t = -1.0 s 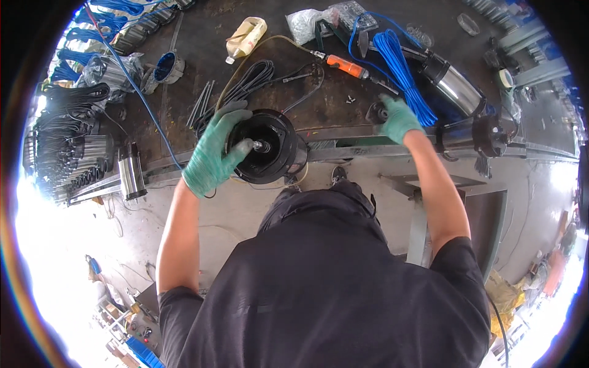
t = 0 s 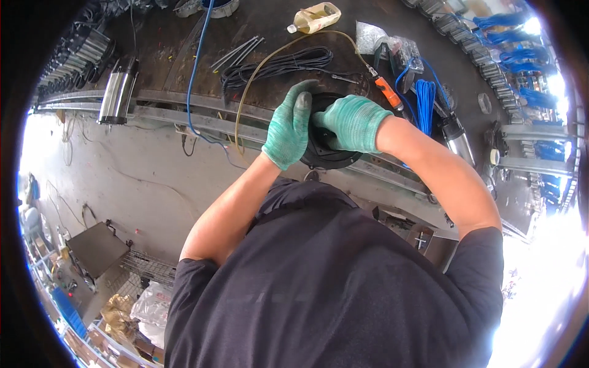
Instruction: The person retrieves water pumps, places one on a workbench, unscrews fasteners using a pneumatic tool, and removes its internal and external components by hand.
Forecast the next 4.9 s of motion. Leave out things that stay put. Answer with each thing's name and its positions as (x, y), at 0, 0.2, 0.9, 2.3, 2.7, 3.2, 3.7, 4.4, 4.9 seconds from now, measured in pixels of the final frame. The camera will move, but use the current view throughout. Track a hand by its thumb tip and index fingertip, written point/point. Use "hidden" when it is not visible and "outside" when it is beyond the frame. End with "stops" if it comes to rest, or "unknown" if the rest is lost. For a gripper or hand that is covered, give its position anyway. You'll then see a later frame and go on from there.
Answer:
steel water pump with black ends and black cord: (329, 133) (327, 133) (328, 132) (328, 133) (325, 132) (326, 132) (321, 134) (355, 158) (320, 149)
small spring shaft seal: hidden hidden hidden (401, 136) (394, 134) (400, 124) (402, 134) stops
left hand: (307, 95)/(316, 85) (311, 96)/(318, 85) (312, 96)/(318, 86) (300, 94)/(302, 84) (299, 96)/(305, 87) (290, 92)/(306, 89) (318, 162)/(321, 121) (318, 135)/(318, 127) (269, 106)/(279, 114)
right hand: (331, 135)/(324, 127) (333, 137)/(320, 125) (335, 136)/(327, 124) (398, 138)/(401, 131) (394, 136)/(398, 127) (395, 128)/(403, 114) (326, 124)/(347, 91) (409, 160)/(407, 141) (379, 151)/(374, 134)

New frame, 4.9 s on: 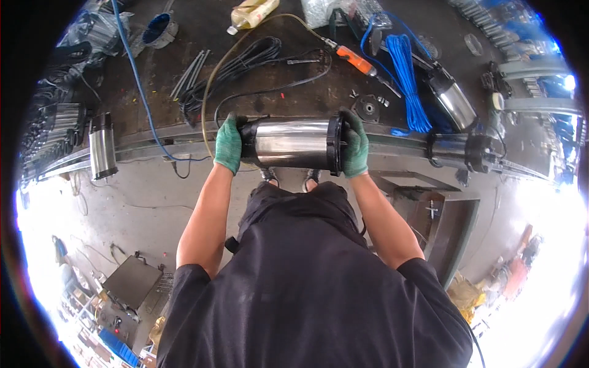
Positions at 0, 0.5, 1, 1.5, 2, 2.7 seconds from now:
steel water pump with black ends and black cord: (291, 143) (269, 140) (264, 137) (257, 141) (252, 144) (264, 137)
dark metal hammer: (380, 43) (380, 43) (380, 43) (376, 45) (382, 34) (375, 7)
left hand: (231, 115)/(246, 118) (220, 121)/(217, 120) (215, 117)/(215, 118) (206, 119)/(205, 119) (201, 121)/(200, 122) (210, 115)/(209, 117)
right hand: (351, 130)/(343, 111) (317, 128)/(318, 114) (384, 64)/(381, 57) (389, 47)/(385, 41) (392, 42)/(387, 31) outside

